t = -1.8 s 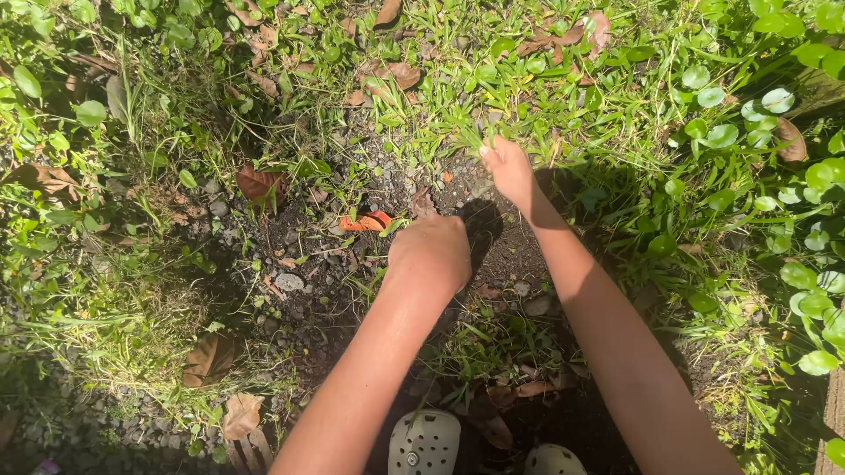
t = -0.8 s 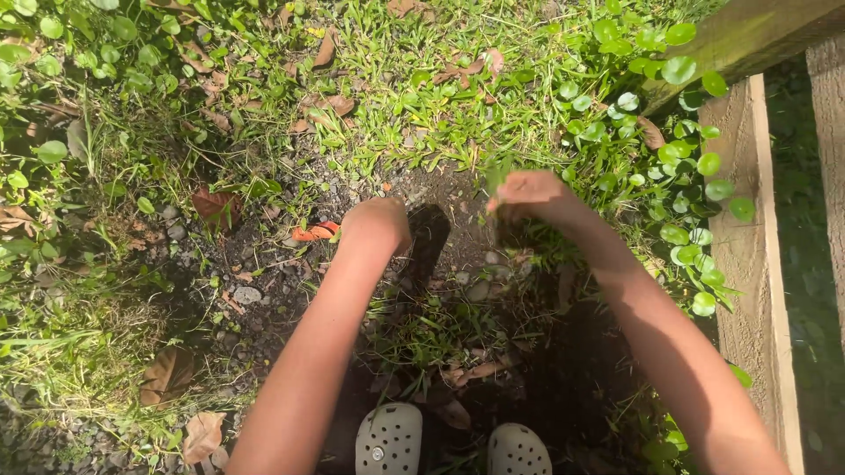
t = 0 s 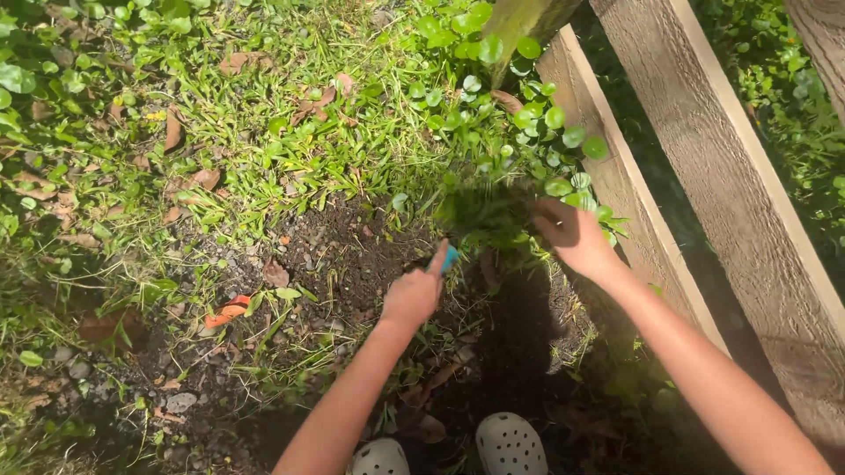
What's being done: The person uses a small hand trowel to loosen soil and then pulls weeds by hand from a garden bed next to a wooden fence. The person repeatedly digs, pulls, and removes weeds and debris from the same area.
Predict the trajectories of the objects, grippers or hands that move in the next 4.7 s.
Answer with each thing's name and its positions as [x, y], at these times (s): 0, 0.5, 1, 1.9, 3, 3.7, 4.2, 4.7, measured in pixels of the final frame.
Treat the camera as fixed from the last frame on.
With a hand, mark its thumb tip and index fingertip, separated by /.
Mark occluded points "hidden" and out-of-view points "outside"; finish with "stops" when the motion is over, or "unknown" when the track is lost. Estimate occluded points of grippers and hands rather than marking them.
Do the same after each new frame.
teal-handled hand cultivator: [450, 256] [396, 312] [404, 274] [397, 272] stops
left hand: [436, 280]/[442, 242] [371, 340]/[387, 300] [392, 303]/[395, 275] [385, 300]/[390, 271] [386, 299]/[386, 270] [386, 297]/[387, 267] [393, 296]/[394, 264] [385, 299]/[383, 272]
right hand: [540, 221]/[529, 209] [498, 255]/[482, 232] [458, 256]/[457, 258] [445, 264]/[444, 261] [447, 259]/[443, 257] [448, 252]/[449, 256] [443, 248]/[440, 257] [467, 292]/[467, 293]

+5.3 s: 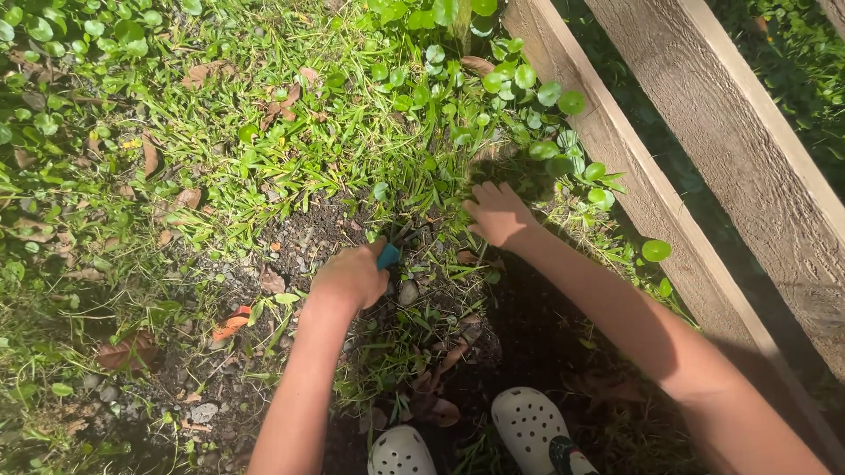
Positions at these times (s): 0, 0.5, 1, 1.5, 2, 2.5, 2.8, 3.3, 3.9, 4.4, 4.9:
teal-handled hand cultivator: [391, 252] [426, 256] [384, 286] [386, 278] [378, 276] [380, 262] [394, 255] [380, 268] [395, 258] [393, 251] [394, 249]
left hand: [380, 274]/[382, 245] [409, 286]/[419, 245] [373, 324]/[379, 282] [374, 314]/[378, 279] [363, 309]/[366, 274] [363, 295]/[366, 263] [379, 283]/[380, 253] [365, 298]/[368, 267] [381, 288]/[384, 254] [384, 283]/[385, 248] [391, 284]/[388, 248]
right hand: [471, 227]/[473, 209] [511, 164]/[504, 162] [465, 226]/[453, 211] [448, 240]/[446, 218] [461, 238]/[470, 236] [470, 206]/[478, 227] [488, 213]/[491, 223] [450, 155]/[447, 165] [449, 211]/[462, 187] [461, 220]/[465, 220] [471, 242]/[477, 247]

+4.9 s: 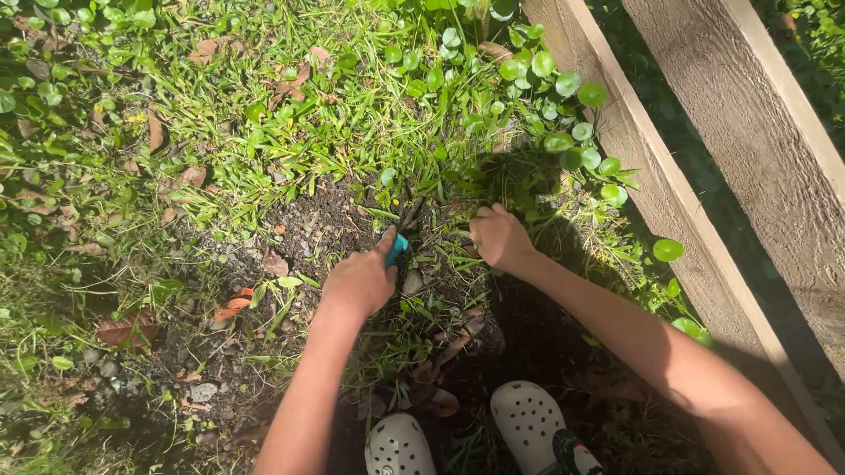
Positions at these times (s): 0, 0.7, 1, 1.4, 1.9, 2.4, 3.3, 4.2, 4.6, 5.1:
teal-handled hand cultivator: [399, 243] [438, 216] [403, 243] [415, 244] [472, 216] [420, 271] [370, 293] [355, 285] [341, 318] [268, 274]
left hand: [395, 278]/[393, 241] [428, 249]/[432, 209] [395, 276]/[395, 235] [401, 273]/[402, 240] [457, 246]/[464, 207] [413, 299]/[413, 269] [366, 328]/[357, 300] [355, 331]/[342, 283] [331, 367]/[324, 321] [272, 329]/[252, 278]
right hand: [476, 239]/[482, 244] [521, 127]/[518, 148] [525, 157]/[523, 152] [557, 175]/[534, 149] [621, 220]/[620, 204] [614, 234]/[606, 219] [499, 217]/[493, 201] [466, 223]/[454, 205] [414, 283]/[385, 214] [436, 259]/[428, 204]

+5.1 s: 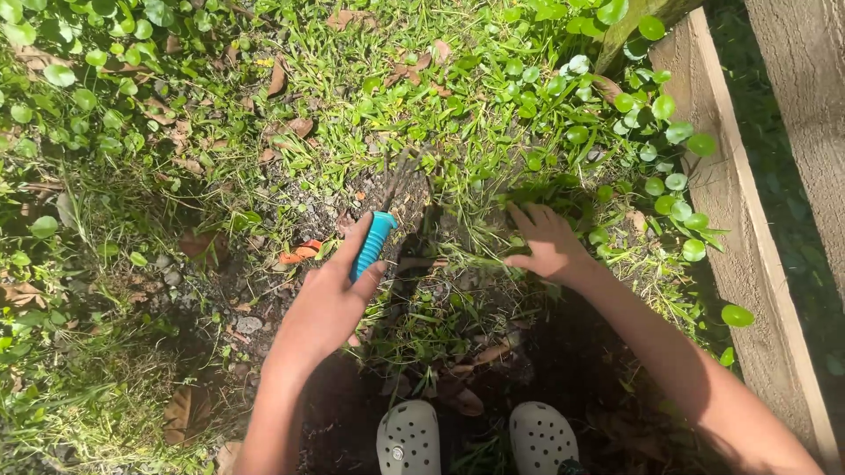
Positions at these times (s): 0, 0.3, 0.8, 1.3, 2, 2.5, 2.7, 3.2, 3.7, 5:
teal-handled hand cultivator: [382, 224] [494, 230] [535, 172] [511, 169] [454, 181] [467, 206] [457, 197] [451, 206] [457, 213] [448, 208]
narrow tan dried leaf: [415, 264] [415, 264] [415, 264] [415, 264] [415, 264] [441, 297] [388, 262] [44, 296] hidden hidden
left hand: [375, 273]/[362, 225] [500, 278]/[469, 230] [494, 269]/[498, 205] [455, 236]/[461, 236] [298, 233]/[254, 202] [422, 333]/[428, 322] [377, 303]/[382, 303] [342, 277]/[303, 226] [364, 262]/[368, 262] [330, 205]/[300, 175]
right hand: [503, 261]/[509, 209] [470, 234]/[486, 224] [545, 210]/[555, 159] [542, 213]/[511, 165] [502, 217]/[462, 174] [513, 244]/[474, 201] [500, 234]/[461, 192] [495, 236]/[460, 204] [504, 250]/[465, 210] [491, 248]/[456, 214]

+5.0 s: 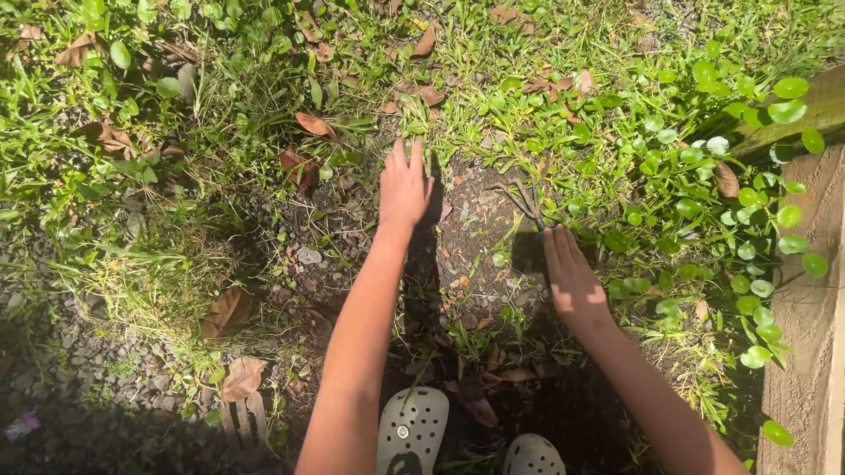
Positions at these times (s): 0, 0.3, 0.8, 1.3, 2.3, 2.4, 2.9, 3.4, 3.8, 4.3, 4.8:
teal-handled hand cultivator: [540, 224] [546, 225] [550, 270] [624, 213] [641, 192] [633, 195] [609, 217] [599, 215] [591, 212] [581, 210] [580, 231]
left hand: [430, 176]/[417, 138] [438, 203]/[442, 201] [435, 200]/[434, 177] [488, 247]/[492, 246] [441, 187]/[444, 186] [452, 172]/[454, 172] [486, 161]/[485, 164] [521, 174]/[517, 189] [521, 185]/[522, 200] [396, 149]/[379, 121] [484, 169]/[478, 170]
right hand: [565, 278]/[547, 233] [566, 278]/[547, 235] [579, 318]/[555, 270] [643, 262]/[632, 217] [614, 242]/[586, 207] [600, 231]/[575, 199] [636, 253]/[617, 232] [586, 186]/[604, 153] [581, 189]/[593, 157] [580, 209]/[585, 189] [581, 242]/[591, 218]

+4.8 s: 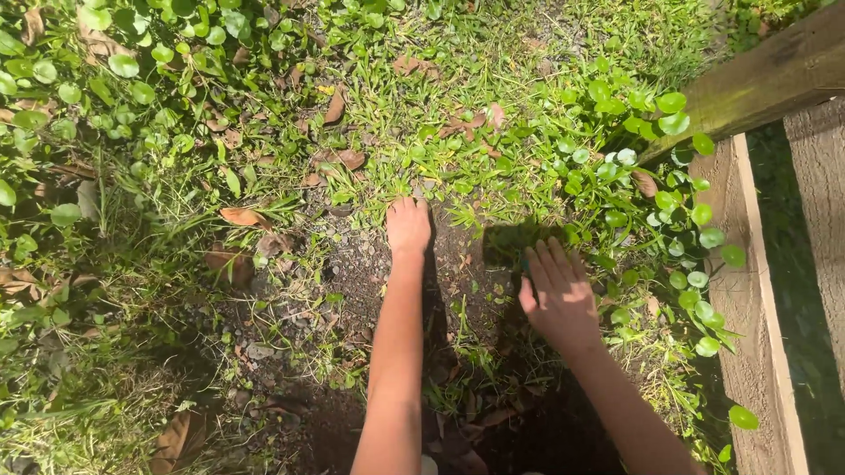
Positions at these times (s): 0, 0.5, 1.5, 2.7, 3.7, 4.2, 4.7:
teal-handled hand cultivator: [520, 267] [534, 246] [521, 235] hidden hidden hidden hidden
left hand: [423, 210]/[418, 212] [450, 190]/[463, 198] [424, 213]/[401, 204] [429, 184]/[410, 151] [473, 277]/[471, 289] [384, 208]/[372, 190] [393, 213]/[393, 216]
right hand: [524, 278]/[527, 252] [537, 244]/[540, 216] [528, 231]/[531, 213] [525, 224]/[527, 210] [518, 222]/[519, 211] stops

